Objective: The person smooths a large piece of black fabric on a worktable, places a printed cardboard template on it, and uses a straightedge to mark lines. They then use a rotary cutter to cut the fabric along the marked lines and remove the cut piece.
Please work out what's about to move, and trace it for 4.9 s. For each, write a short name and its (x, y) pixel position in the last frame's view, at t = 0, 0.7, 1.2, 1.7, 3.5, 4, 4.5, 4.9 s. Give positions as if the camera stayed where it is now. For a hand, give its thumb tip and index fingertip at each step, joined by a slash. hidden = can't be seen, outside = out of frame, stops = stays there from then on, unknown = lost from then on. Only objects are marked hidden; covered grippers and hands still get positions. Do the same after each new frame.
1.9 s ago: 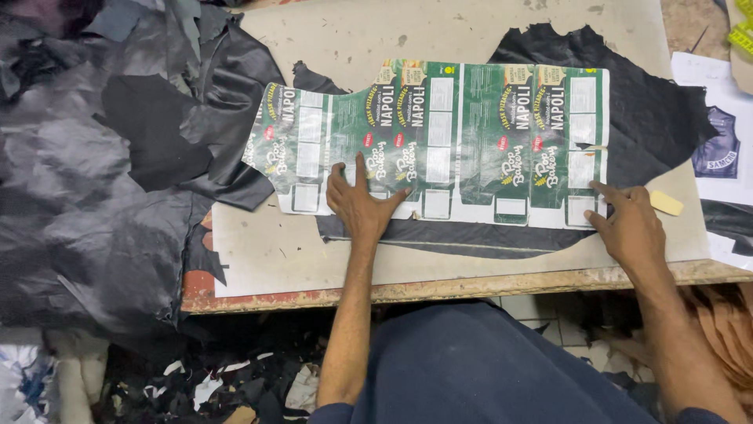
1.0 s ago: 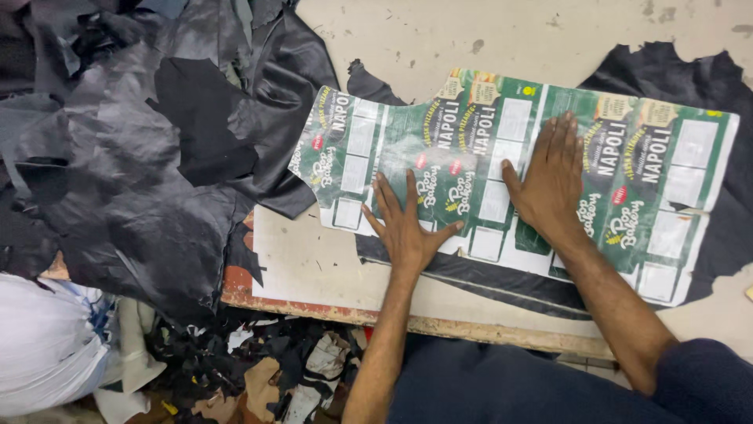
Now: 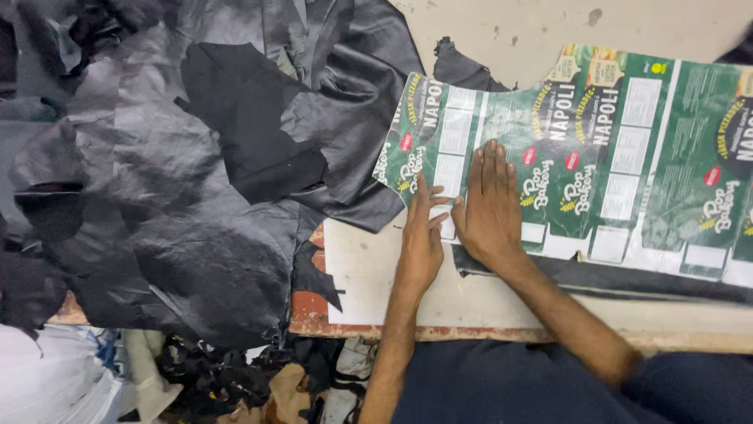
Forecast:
green printed cardboard template: (600, 167) (600, 167) (600, 167) (597, 152) outside hidden hidden hidden
left hand: (434, 227)/(420, 171) (516, 225)/(463, 169) (489, 205)/(439, 156) (473, 190)/(424, 146) (426, 236)/(417, 241) (421, 237)/(413, 240) (433, 243)/(431, 228) (440, 238)/(449, 222)
right hand: (458, 198)/(483, 147) (662, 196)/(729, 150) (712, 196)/outside (729, 195)/outside unknown

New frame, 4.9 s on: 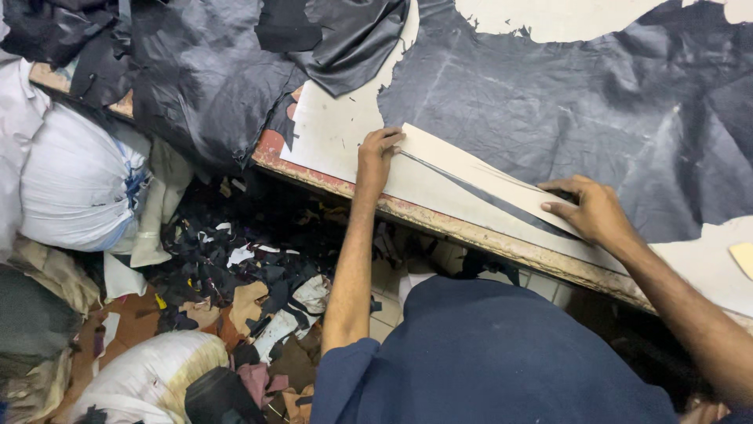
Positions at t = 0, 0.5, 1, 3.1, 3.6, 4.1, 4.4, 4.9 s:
beige cardboard straightedge strip: (488, 179) (495, 181) (496, 179) (498, 182) (500, 185) (502, 188) (506, 186) (474, 165)
teal cutter knife: hidden hidden hidden hidden (616, 245) (621, 253) (644, 233) (442, 157)
left hand: (397, 147)/(405, 132) (398, 150)/(405, 141) (406, 157)/(404, 145) (452, 166)/(414, 144) (429, 170)/(417, 151) (435, 174)/(422, 155) (430, 168)/(424, 155) (417, 140)/(433, 135)
right hand: (543, 207)/(542, 189) (565, 216)/(570, 187) (598, 221)/(600, 207) unknown

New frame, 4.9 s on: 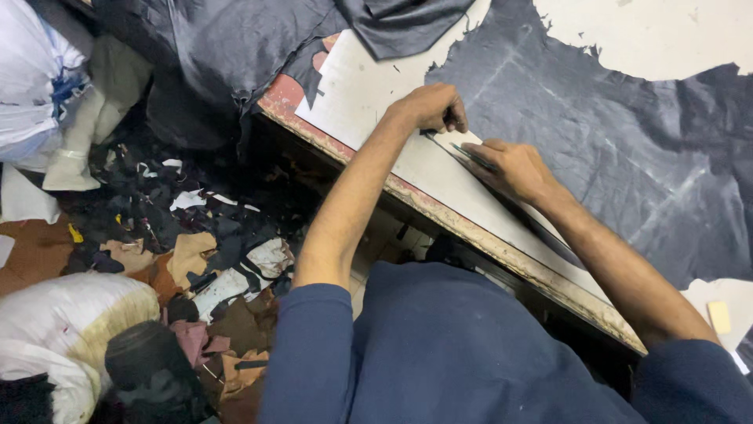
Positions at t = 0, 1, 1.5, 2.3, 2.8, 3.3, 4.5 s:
beige cardboard straightedge strip: (494, 171) (529, 200) (518, 184) (510, 187) (549, 184) (597, 133) (585, 152)
teal cutter knife: (480, 159) (480, 167) (646, 304) (588, 249) (644, 240) (700, 194) (675, 225)
left hand: (442, 129)/(461, 128) (452, 120)/(463, 124) (444, 109)/(453, 115) (464, 162)/(446, 123) (469, 120)/(475, 102) (513, 69)/(524, 44) (511, 73)/(521, 54)
right hand: (474, 169)/(466, 147) (482, 177)/(470, 161) (651, 309)/(617, 281) (574, 263)/(591, 240) (625, 238)/(639, 230) (670, 191)/(692, 198) (650, 220)/(665, 228)

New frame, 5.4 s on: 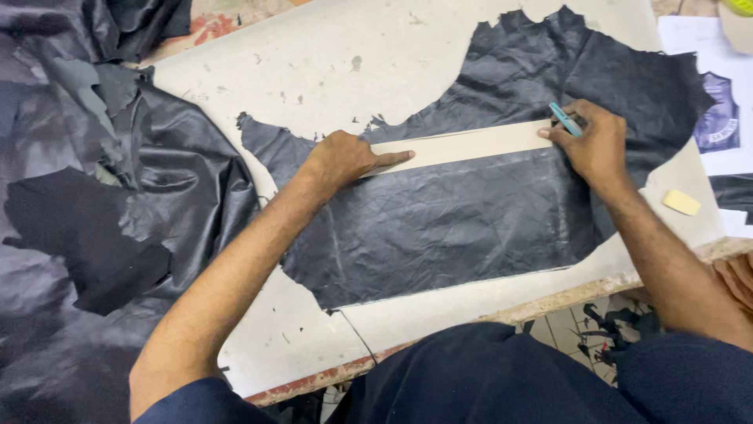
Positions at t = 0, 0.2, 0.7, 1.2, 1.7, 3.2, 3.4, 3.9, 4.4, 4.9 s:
beige cardboard straightedge strip: (453, 147) (451, 148) (449, 148) (457, 153) (450, 155) (417, 147) (417, 147) (420, 138) (427, 122) (288, 197)
teal cutter knife: (566, 119) (567, 120) (373, 183) (345, 188) (381, 188) (556, 171) (557, 190) (573, 294) (557, 329) (501, 364)
left hand: (361, 153)/(412, 151) (369, 150)/(419, 155) (420, 164)/(390, 153) (422, 171)/(407, 160) (364, 175)/(423, 163) (559, 152)/(560, 132) (566, 158)/(558, 131) (566, 142)/(555, 106) (403, 136)/(403, 103) (300, 203)/(280, 155)
right hand: (543, 132)/(560, 121) (543, 129)/(562, 114) (384, 188)/(358, 177) (354, 193)/(339, 183) (389, 192)/(369, 183) (549, 173)/(554, 159) (552, 192)/(556, 176) (566, 293)/(574, 274) (549, 336)/(558, 311) (498, 377)/(499, 356)

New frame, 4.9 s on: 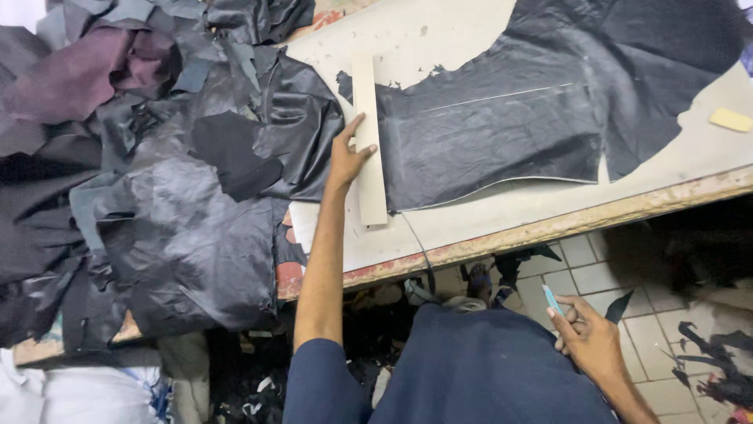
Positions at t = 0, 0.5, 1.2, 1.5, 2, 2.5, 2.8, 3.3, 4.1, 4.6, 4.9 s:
beige cardboard straightedge strip: (368, 141) (385, 147) (387, 149) (387, 149) (388, 147) (388, 148) (387, 148) (388, 147) (344, 131) stops
teal cutter knife: (554, 304) (494, 293) (450, 280) (448, 273) (436, 275) (424, 214) (396, 138) (398, 138) (423, 202) (492, 264) (647, 180)
rectangular black leather panel: hidden hidden hidden hidden hidden hidden hidden (504, 157) (498, 146) (493, 199) (503, 201)
left hand: (377, 146)/(366, 108) (396, 164)/(388, 126) (404, 174)/(395, 132) (406, 174)/(396, 132) (405, 176)/(398, 132) (405, 176)/(398, 132) (406, 177)/(398, 133) (407, 182)/(400, 138) (393, 135)/(396, 113) (451, 176)/(438, 160) (502, 178)/(492, 173)
right hand: (550, 314)/(552, 298) (493, 303)/(500, 289) (453, 293)/(463, 280) (450, 286)/(462, 277) (443, 291)/(453, 277) (433, 226)/(441, 210) (409, 150)/(416, 136) (410, 149)/(414, 133) (448, 207)/(438, 189) (501, 273)/(478, 242) (637, 195)/(636, 176)

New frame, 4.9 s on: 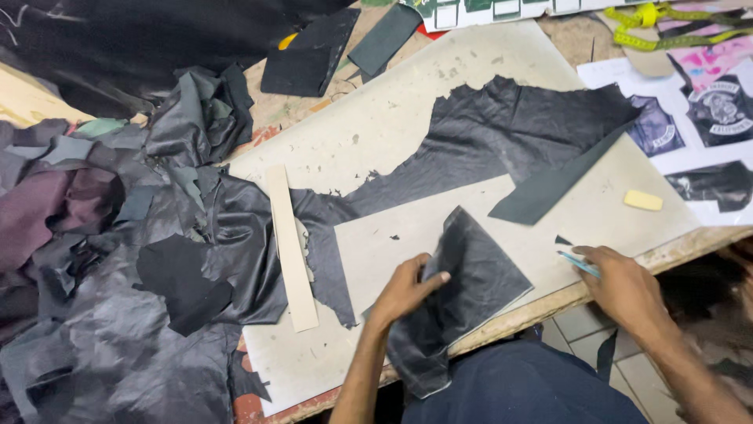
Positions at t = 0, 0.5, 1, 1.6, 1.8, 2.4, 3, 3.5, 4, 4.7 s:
large black leather hide: (494, 141) (494, 141) (496, 165) (513, 176) (516, 171) (512, 166) (507, 165) (520, 138) (519, 123) (341, 378)
teal cutter knife: (581, 265) (690, 221) (729, 139) stops
rectangular black leather panel: (453, 300) (455, 68) (359, 37) stops
left hand: (449, 276)/(440, 268) (416, 74)/(396, 62) (605, 261)/(610, 208) (473, 113)/(452, 83) (496, 128)/(465, 101) (453, 134)/(423, 118) (433, 128)/(420, 128) (409, 105)/(406, 109) (381, 115)/(378, 115) (173, 361)/(168, 365)
right hand: (579, 273)/(575, 253) (667, 226)/(674, 211) (636, 167)/(642, 141) (614, 258)/(602, 207) (629, 252)/(594, 200) (618, 157)/(644, 134) (604, 131)/(617, 132) (643, 89)/(637, 97) (662, 54)/(653, 66) (508, 335)/(487, 304)

